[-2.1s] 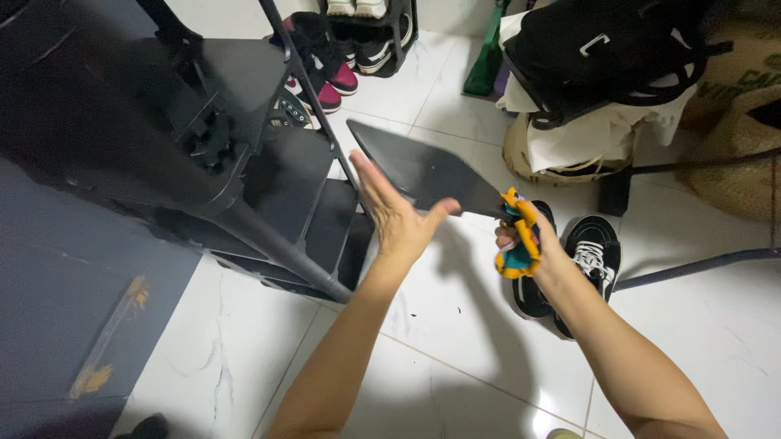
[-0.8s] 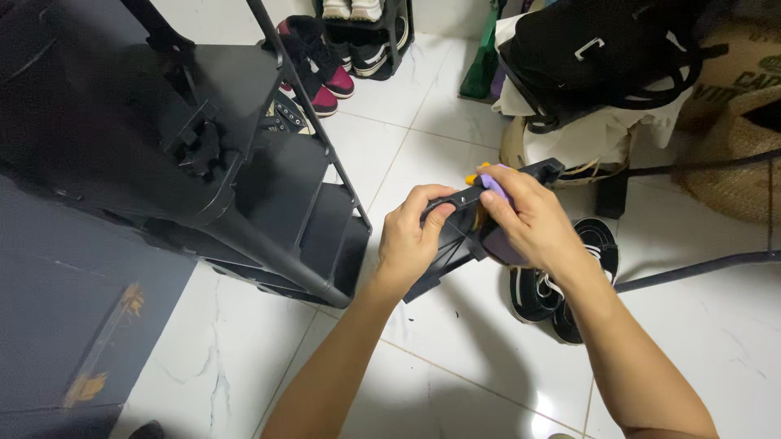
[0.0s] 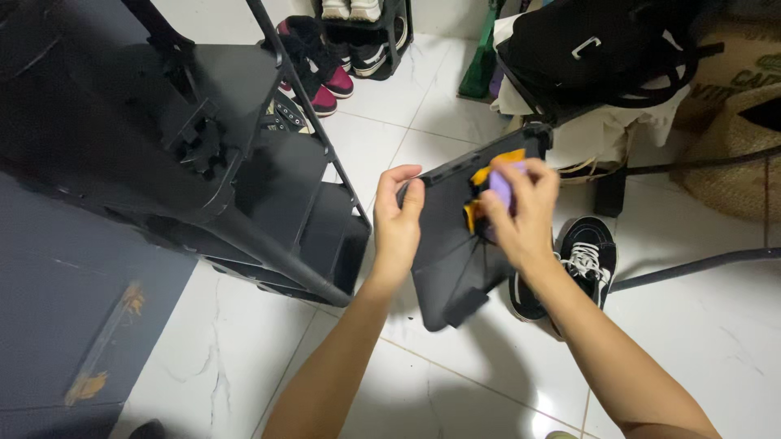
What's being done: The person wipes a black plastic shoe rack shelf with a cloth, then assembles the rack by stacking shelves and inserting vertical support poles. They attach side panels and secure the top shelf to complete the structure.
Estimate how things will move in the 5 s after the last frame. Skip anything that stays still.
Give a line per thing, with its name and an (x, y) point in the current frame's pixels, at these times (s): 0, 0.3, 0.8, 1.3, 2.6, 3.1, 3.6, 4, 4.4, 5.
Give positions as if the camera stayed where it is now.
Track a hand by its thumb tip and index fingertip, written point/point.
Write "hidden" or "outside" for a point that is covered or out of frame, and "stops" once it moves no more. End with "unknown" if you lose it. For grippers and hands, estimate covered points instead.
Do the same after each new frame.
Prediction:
black plastic shelf panel: (464, 238) (482, 249) (478, 250) (441, 199) (450, 205) (441, 191) (454, 224) (465, 209) (453, 240) (428, 209)
purple and orange cloth: (494, 189) (476, 204) (466, 214) (460, 224) (502, 201) (485, 239) (511, 231) (422, 276) (493, 210) (487, 258)
left hand: (419, 181)/(418, 168) (415, 187)/(418, 176) (420, 189)/(430, 183) (359, 170)/(367, 164) (377, 181)/(384, 173) (363, 181)/(369, 175) (395, 183)/(404, 179) (383, 177)/(391, 172) (396, 184)/(406, 182) (381, 169)/(383, 162)
right hand: (492, 201)/(503, 174) (461, 200)/(484, 178) (463, 200)/(464, 182) (463, 229)/(454, 207) (504, 188)/(516, 169) (489, 218)/(485, 216) (510, 199)/(521, 194) (411, 273)/(417, 260) (503, 188)/(508, 181) (484, 244)/(489, 224)

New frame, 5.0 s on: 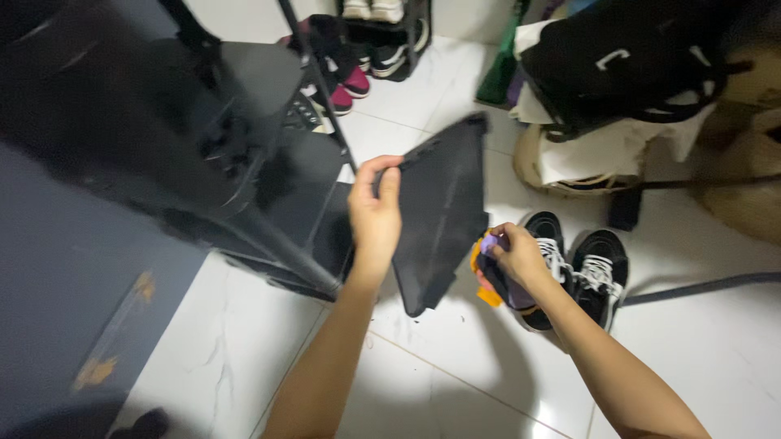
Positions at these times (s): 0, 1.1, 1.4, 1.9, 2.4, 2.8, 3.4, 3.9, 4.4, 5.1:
black plastic shelf panel: (439, 213) (513, 124) outside outside outside (285, 54) outside outside outside outside
purple and orange cloth: (491, 265) hidden outside hidden hidden hidden hidden hidden hidden hidden
left hand: (393, 170)/(396, 162) (458, 46)/(458, 8) unknown

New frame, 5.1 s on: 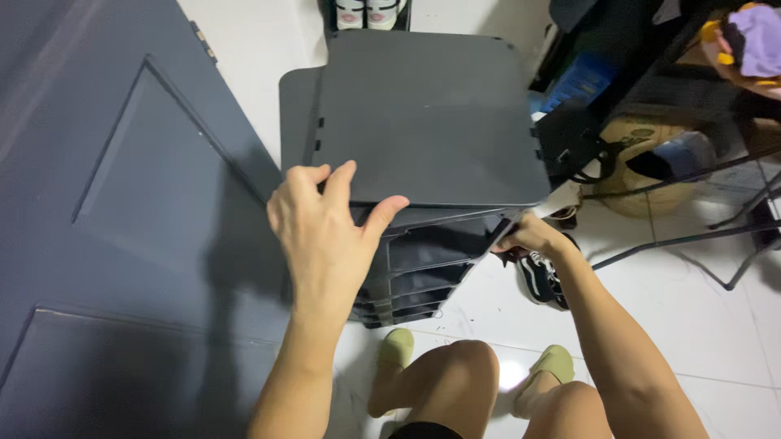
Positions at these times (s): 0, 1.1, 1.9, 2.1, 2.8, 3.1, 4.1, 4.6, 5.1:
black plastic shoe rack: (415, 244) (415, 244) (415, 244) (423, 241) (435, 241) (400, 228) (403, 215) (430, 241) (418, 254)
black plastic side panel: hidden (453, 217) (477, 216) hidden hidden hidden (397, 153) (397, 153) (492, 160)
bunch of black support pole and side panel: (512, 244) (464, 89) (434, 122) (467, 118) hidden hidden (441, 42) (421, 72) (403, 80)
left hand: (405, 202)/(347, 166) (417, 188)/(347, 111) (427, 197)/(421, 153) (430, 198)/(418, 136) (451, 145)/(436, 109) (471, 141)/(463, 118) (548, 149)/(542, 131) (435, 138)/(433, 104) (500, 174)/(487, 133)
right hand: (503, 247)/(500, 235) (506, 173)/(518, 111) (467, 143)/(490, 79) (553, 96)/(553, 93) unknown

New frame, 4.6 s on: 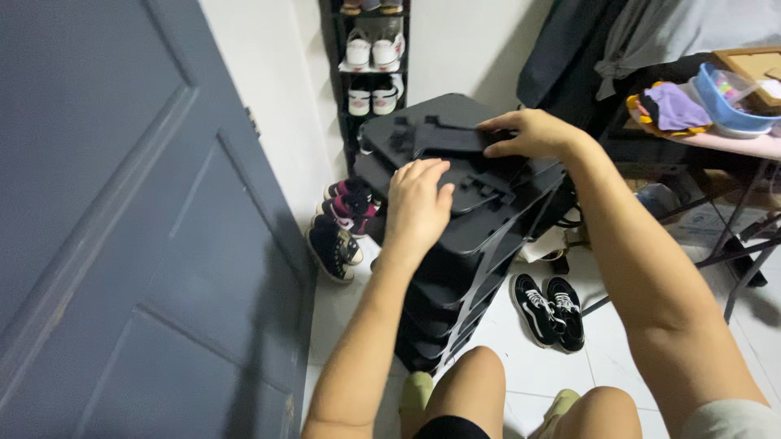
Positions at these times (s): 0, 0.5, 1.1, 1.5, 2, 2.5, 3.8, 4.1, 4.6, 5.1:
black plastic shoe rack: (458, 256) (447, 258) (448, 278) stops
black plastic side panel: (470, 183) (497, 183) (508, 207) (504, 203) (528, 163) (513, 175) (483, 199) (482, 204) (480, 213) (470, 210)
bunch of black support pole and side panel: (449, 139) (442, 142) (430, 165) stops
left hand: (453, 186)/(449, 165) (499, 211)/(486, 184) (448, 245)/(454, 217) (433, 231)/(447, 204) (468, 187)/(464, 117) (490, 220)/(485, 211) (469, 246)/(456, 238) (469, 260)/(456, 252) (465, 259)/(452, 258) (460, 260)/(448, 256)
right hand: (489, 158)/(482, 127) (491, 163)/(477, 135) (497, 151)/(480, 134) (526, 134)/(515, 119) (528, 214)/(514, 194) (492, 225)/(480, 210) (469, 230)/(473, 194) (457, 220)/(474, 204) (453, 223)/(472, 205) (448, 226)/(462, 199)

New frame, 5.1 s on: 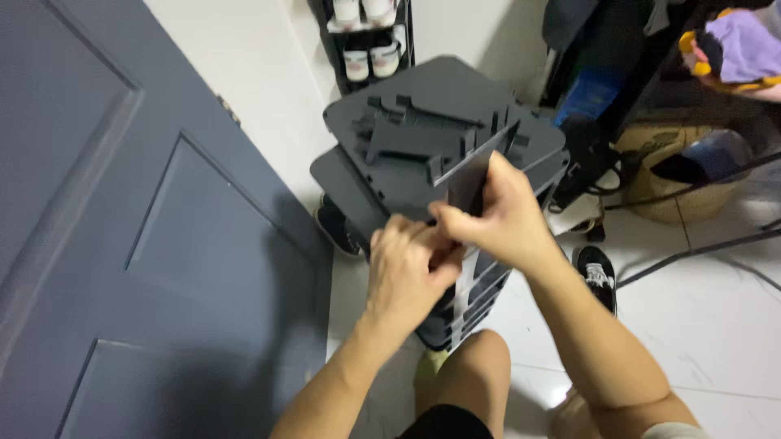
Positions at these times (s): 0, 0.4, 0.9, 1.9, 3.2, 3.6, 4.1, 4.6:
black plastic side panel: (470, 189) (480, 188) (450, 229) stops
left hand: (456, 251)/(441, 248) (433, 292)/(411, 272) (451, 260)/(439, 261) (428, 322)/(420, 316) (449, 319)/(444, 321) (452, 323)/(447, 319) stops
right hand: (439, 214)/(456, 181) (453, 227)/(472, 176) (511, 313)/(509, 306) (473, 329)/(469, 313) (458, 340)/(456, 315) (458, 328)/(454, 316) stops

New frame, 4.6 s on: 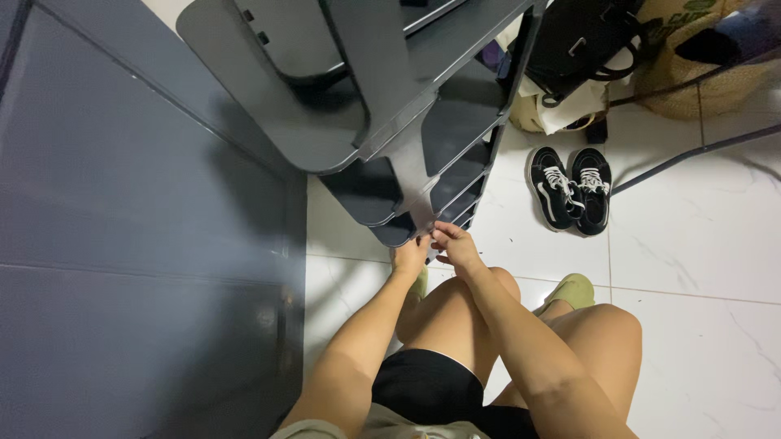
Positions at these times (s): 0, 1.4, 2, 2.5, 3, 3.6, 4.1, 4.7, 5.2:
bunch of black support pole and side panel: hidden hidden hidden hidden hidden outside outside (766, 87) (640, 191)
left hand: (428, 236)/(423, 232) (428, 245)/(417, 236) (428, 242)/(427, 243) (426, 243)/(423, 244) (431, 250)/(418, 243) (380, 239)/(343, 223) (395, 153)/(363, 99) (335, 72)/outside outside
right hand: (436, 232)/(433, 226) (438, 235)/(436, 235) (438, 232)/(435, 229) (436, 235)/(434, 236) (442, 240)/(440, 228) (537, 33)/outside outside (748, 184)/(652, 122) (641, 256)/(602, 184)

